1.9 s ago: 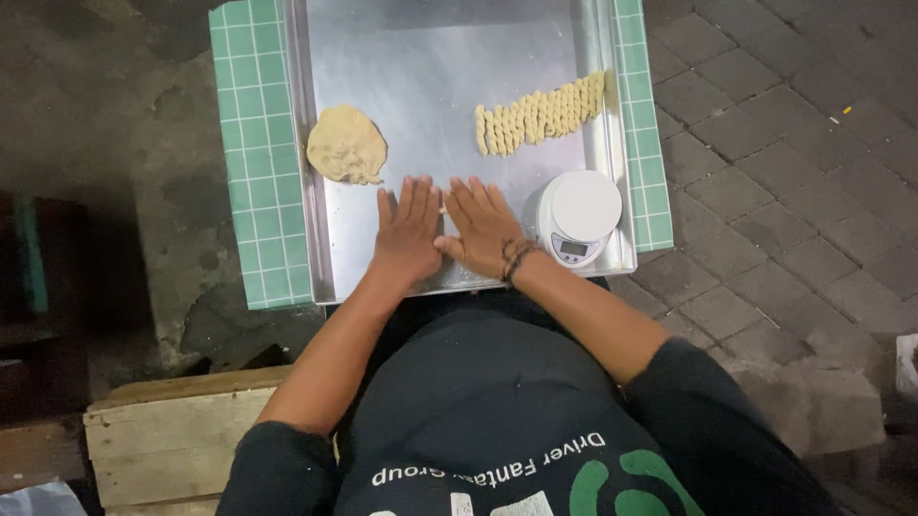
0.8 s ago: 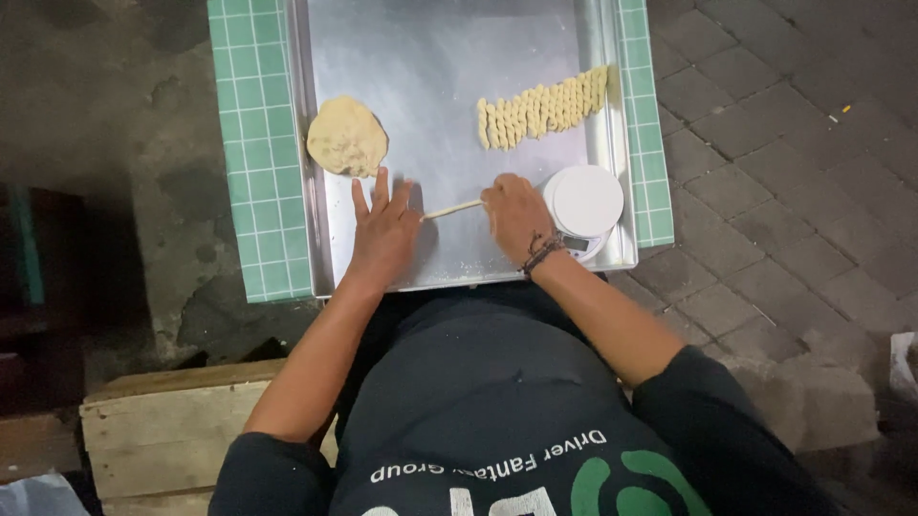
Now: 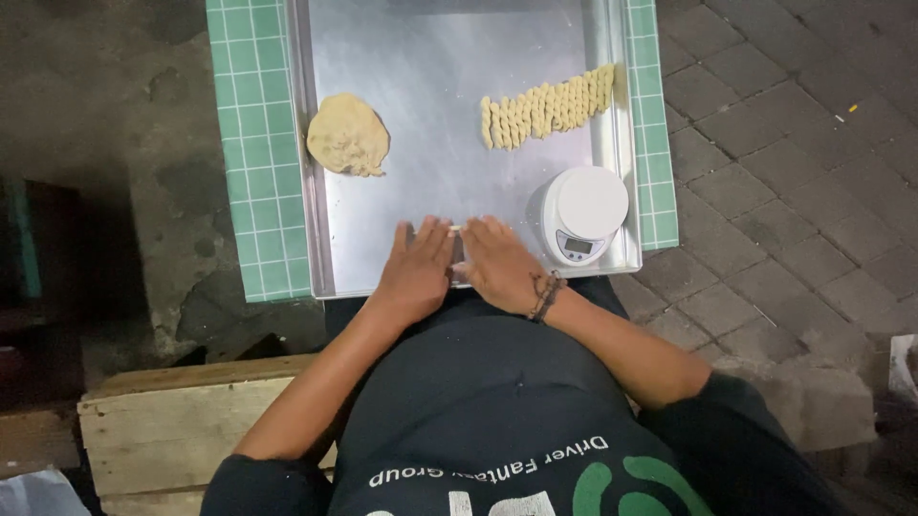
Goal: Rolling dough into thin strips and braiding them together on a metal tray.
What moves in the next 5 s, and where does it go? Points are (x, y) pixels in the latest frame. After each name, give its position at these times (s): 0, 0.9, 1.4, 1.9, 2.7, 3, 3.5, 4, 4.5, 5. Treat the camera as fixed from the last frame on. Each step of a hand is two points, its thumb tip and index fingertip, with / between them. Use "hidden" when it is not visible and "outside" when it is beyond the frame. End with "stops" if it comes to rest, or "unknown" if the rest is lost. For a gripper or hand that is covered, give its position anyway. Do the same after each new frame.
thin dough strip: (455, 228) (453, 200) (450, 231) (445, 212) (449, 200) (453, 227) (436, 214) (453, 196) (454, 223) (450, 210)
left hand: (447, 274)/(452, 235) (412, 207)/(412, 196) (408, 239)/(409, 230) (446, 259)/(443, 213) (407, 205)/(405, 197) (411, 234)/(410, 226) (435, 252)/(427, 200) (417, 214)/(413, 192) (405, 228)/(407, 218) (450, 244)/(446, 194)
right hand: (456, 265)/(462, 229) (490, 210)/(493, 201) (492, 234)/(492, 232) (438, 262)/(451, 213) (486, 198)/(490, 197) (492, 222)/(493, 221) (429, 252)/(444, 202) (486, 196)/(488, 183) (496, 226)/(498, 227) (441, 248)/(453, 199)

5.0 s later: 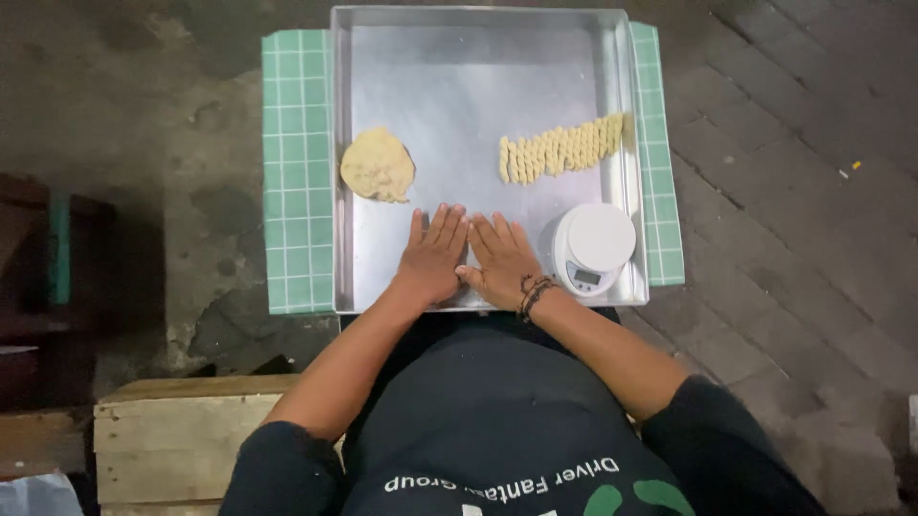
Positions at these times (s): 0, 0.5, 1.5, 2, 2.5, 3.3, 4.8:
thin dough strip: (468, 238) (465, 224) (468, 225) (461, 242) (451, 273) (460, 293) (460, 249)
left hand: (466, 269)/(465, 222) (459, 248)/(435, 184) (457, 226)/(461, 224) (467, 254)/(460, 251) (455, 283)/(453, 278) (468, 311)/(464, 301) (459, 254)/(453, 249)
right hand: (457, 272)/(470, 228) (492, 225)/(497, 198) (470, 206)/(468, 188) (469, 236)/(454, 231) (458, 279)/(450, 276) (475, 291)/(463, 292) (469, 252)/(467, 241)

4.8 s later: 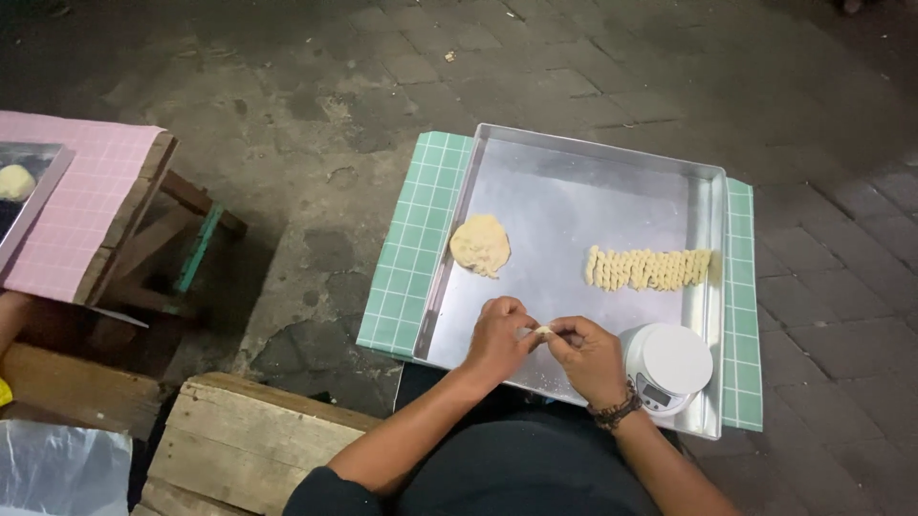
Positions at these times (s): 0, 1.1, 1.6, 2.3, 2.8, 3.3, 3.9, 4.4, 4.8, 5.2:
thin dough strip: (542, 331) (548, 324) (546, 327) (550, 324) (551, 321) (549, 321) (549, 325) (554, 325) (554, 332) (557, 345)
right hand: (550, 336)/(551, 325) (555, 326)/(556, 318) (554, 325)/(557, 321) (561, 321)/(561, 318) (562, 319)/(563, 316) (562, 319)/(562, 316) (567, 325)/(573, 315) (575, 312)/(568, 326) (571, 311)/(566, 338) (569, 314)/(572, 350)

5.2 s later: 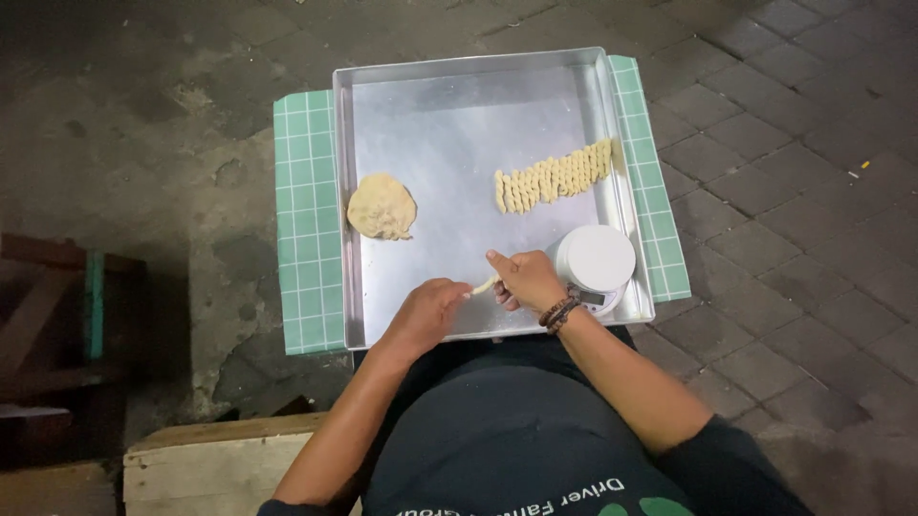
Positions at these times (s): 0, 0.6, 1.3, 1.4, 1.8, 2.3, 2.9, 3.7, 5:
thin dough strip: (485, 287) (482, 285) (491, 217) (492, 207) (493, 193) stops
left hand: (461, 296)/(473, 290) (461, 293)/(465, 287) (485, 235)/(481, 242) (485, 227)/(486, 229) (493, 212)/(495, 212) (492, 220)/(498, 212) (436, 227)/(436, 222) (380, 234)/(372, 208) (374, 228)/(383, 208)
right hand: (487, 252)/(500, 287) (484, 260)/(505, 294) (485, 189)/(514, 213) (482, 182)/(509, 196) (473, 175)/(494, 168) (487, 151)/(498, 161) (504, 169)/(500, 157) (495, 212)/(499, 214) (400, 238)/(404, 215)

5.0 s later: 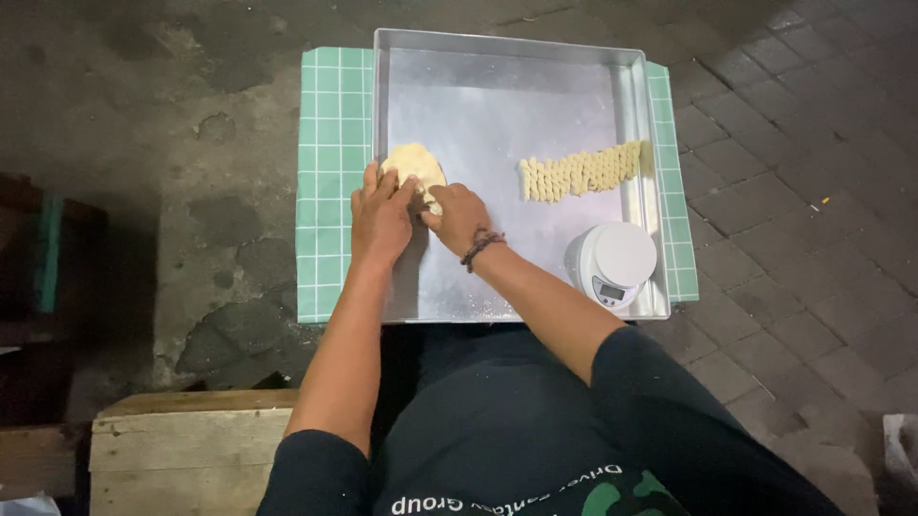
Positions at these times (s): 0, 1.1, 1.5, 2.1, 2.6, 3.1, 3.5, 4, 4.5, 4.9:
small dough piece: (432, 205) (607, 230) (618, 250) stops
left hand: (404, 200)/(415, 180) (413, 209)/(414, 180) (410, 208)/(413, 177) (424, 207)/(425, 184) (478, 353)/(493, 285) (550, 447)/(587, 415) (470, 259)/(474, 241) (410, 213)/(416, 188) (412, 217)/(425, 192) (412, 214)/(425, 190)
right hand: (423, 214)/(429, 191) (607, 229)/(606, 219) (614, 242)/(623, 241) (626, 246)/(624, 246) (616, 249)/(622, 240) (617, 253)/(621, 245) (618, 246)/(626, 237) (432, 220)/(436, 201) (447, 224)/(451, 220) (615, 244)/(612, 243)

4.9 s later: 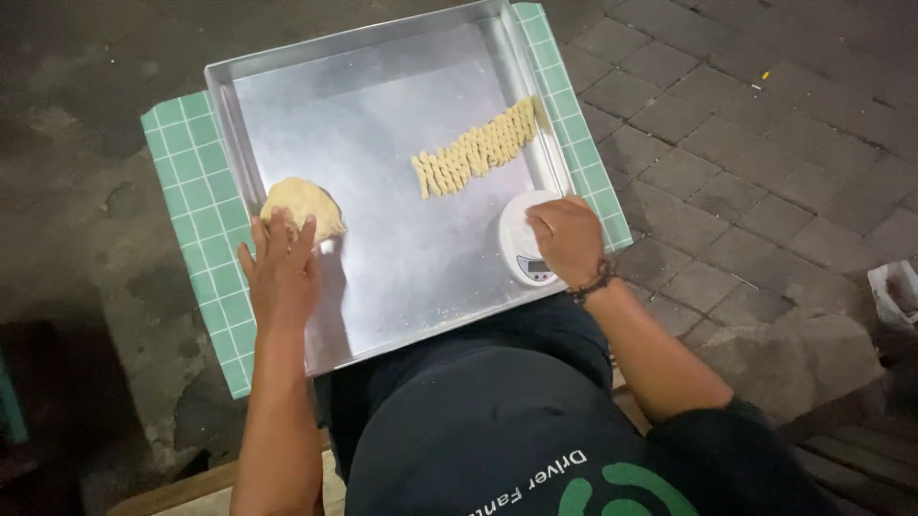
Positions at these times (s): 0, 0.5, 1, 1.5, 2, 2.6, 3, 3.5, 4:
small dough piece: (541, 216) (545, 210) hidden hidden hidden hidden (415, 262) hidden hidden
left hand: (310, 254)/(316, 224) (351, 264)/(350, 242) (371, 239)/(378, 203) (418, 309)/(398, 215) (448, 360)/(428, 228) (375, 283)/(330, 204) (407, 273)/(410, 259) (393, 284)/(390, 258) (487, 389)/(472, 266)
right hand: (528, 218)/(526, 216) (540, 205)/(543, 198) (400, 274)/(393, 288) (472, 373)/(384, 217) (426, 292)/(368, 254) (391, 275)/(362, 262) (417, 239)/(393, 222) (399, 262)/(383, 246) (397, 251)/(354, 253)

